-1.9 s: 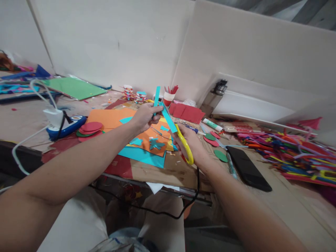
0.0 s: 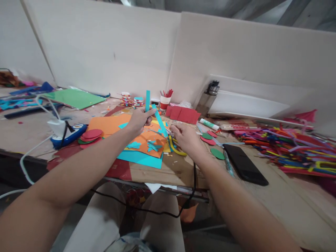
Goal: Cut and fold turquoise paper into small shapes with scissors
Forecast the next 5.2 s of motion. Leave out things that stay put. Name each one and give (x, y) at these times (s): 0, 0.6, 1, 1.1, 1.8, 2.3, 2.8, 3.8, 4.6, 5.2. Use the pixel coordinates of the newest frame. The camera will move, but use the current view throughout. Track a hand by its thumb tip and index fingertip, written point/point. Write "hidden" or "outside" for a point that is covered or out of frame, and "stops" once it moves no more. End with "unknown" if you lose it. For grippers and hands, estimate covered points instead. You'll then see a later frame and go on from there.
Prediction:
turquoise paper strip: (148, 103) (158, 111) (161, 116) (162, 115) (161, 115) (161, 114) (163, 114) (145, 98) (146, 98) (157, 107)
turquoise paper strip: (161, 123) (168, 120) (167, 117) (166, 117) (162, 116) (162, 115) (163, 114) (145, 98) (146, 98) (157, 107)
left hand: (157, 110)/(154, 113) (160, 113)/(160, 115) (169, 122)/(162, 122) (169, 123)/(161, 124) (168, 120)/(162, 122) (169, 121)/(163, 123) (169, 121)/(164, 124) (153, 104)/(148, 108) (151, 107)/(150, 108) (160, 117)/(155, 119)
right hand: (170, 128)/(169, 135) (170, 129)/(170, 131) (169, 128)/(169, 131) (168, 129)/(169, 131) (164, 132)/(166, 134) (166, 132)/(166, 135) (166, 132)/(167, 134) (136, 147)/(136, 146) (135, 141)/(134, 140) (162, 117)/(159, 117)

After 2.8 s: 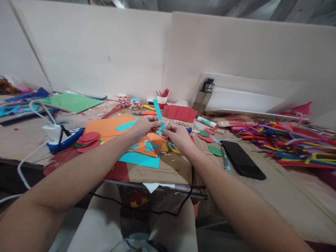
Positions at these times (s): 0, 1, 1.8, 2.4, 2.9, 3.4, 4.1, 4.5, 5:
turquoise paper strip: (159, 113) (140, 99) (142, 99) (152, 107) (159, 113) (155, 107) (161, 109) (163, 106) (163, 103)
turquoise paper strip: (159, 113) (140, 99) (142, 99) (153, 107) (159, 113) (158, 106) (161, 109) (163, 106) (164, 103)
left hand: (165, 121)/(160, 124) (148, 105)/(144, 108) (147, 107)/(146, 109) (156, 117)/(151, 119) (160, 122)/(156, 125) (159, 119)/(156, 120) (160, 114)/(160, 117) (160, 114)/(161, 116) (159, 117)/(162, 115)
right hand: (163, 131)/(164, 133) (134, 148)/(134, 147) (132, 142)/(131, 141) (158, 117)/(155, 117) (161, 119)/(158, 118) (157, 117)/(161, 114) (158, 116)/(162, 115) stops

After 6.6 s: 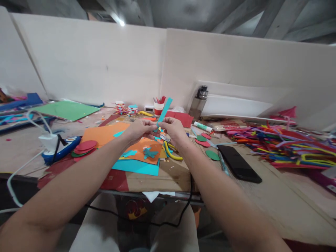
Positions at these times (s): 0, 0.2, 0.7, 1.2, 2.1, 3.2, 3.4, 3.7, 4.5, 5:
turquoise paper strip: (164, 113) (164, 113) (162, 113) (163, 114) (158, 118) (158, 121) (158, 121) (155, 117) stops
turquoise paper strip: (164, 113) (164, 113) (163, 113) (163, 114) (158, 118) (158, 121) (158, 121) (156, 117) stops
left hand: (161, 127)/(158, 129) (160, 128)/(157, 130) (160, 126)/(156, 128) (161, 127)/(158, 129) (157, 124)/(153, 126) (158, 127)/(153, 129) (158, 126)/(153, 129) (157, 123)/(152, 125) stops
right hand: (158, 123)/(162, 123) (157, 123)/(161, 123) (157, 120)/(160, 123) (157, 122)/(160, 124) (155, 126)/(157, 129) (161, 119)/(162, 121) (160, 120)/(161, 121) (156, 123)/(158, 124) (154, 126)/(156, 127) (153, 126)/(156, 127)

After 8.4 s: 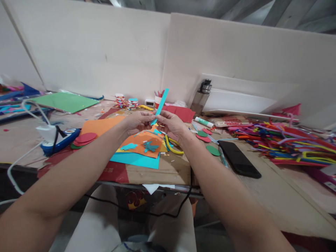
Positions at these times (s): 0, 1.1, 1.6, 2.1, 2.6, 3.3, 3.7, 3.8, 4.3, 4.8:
turquoise paper strip: (161, 106) (164, 112) (163, 115) (161, 108) (161, 107) (162, 108) (163, 109) (163, 109) (164, 108) (157, 104)
turquoise paper strip: (161, 106) (164, 112) (163, 115) (161, 108) (161, 107) (162, 108) (163, 110) (164, 110) (164, 109) (157, 104)
right hand: (155, 116)/(155, 113) (167, 108)/(169, 106) (169, 109)/(169, 107) (165, 108)/(165, 110) (156, 116)/(159, 118) (154, 117)/(161, 120) (156, 117)/(161, 120) (155, 117)/(161, 120) (156, 117)/(161, 120) (162, 120)/(162, 123)

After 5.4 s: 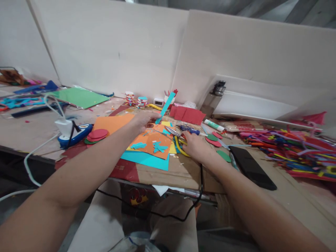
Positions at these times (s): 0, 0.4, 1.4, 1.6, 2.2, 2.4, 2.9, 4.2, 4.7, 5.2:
yellow-handled scissors: (177, 138) (184, 132) (181, 133) (181, 134) (181, 134) (181, 135) (180, 139) (183, 149) stops
turquoise paper strip: (166, 107) (164, 105) (168, 109) (169, 109) (169, 110) (167, 114) (164, 123) (168, 123) (172, 125) (171, 130)
turquoise paper strip: (166, 107) (164, 105) (168, 109) (169, 109) (169, 110) (167, 114) (164, 123) (168, 123) (172, 125) (171, 130)
left hand: (162, 115)/(161, 116) (159, 113)/(158, 113) (162, 117)/(163, 117) (162, 118)/(162, 117) (162, 118)/(162, 118) (161, 120)/(162, 120) (158, 128)/(158, 125) (170, 122)/(168, 124) (166, 122)/(163, 124) (146, 138)/(145, 136)
right hand: (186, 144)/(184, 137) (181, 141)/(177, 128) (177, 138)/(177, 142) (177, 138)/(177, 142) (177, 139)/(177, 142) (175, 141)/(177, 144) (174, 143)/(183, 149) (175, 123)/(173, 124) (176, 123)/(177, 124) (173, 129)/(175, 130)

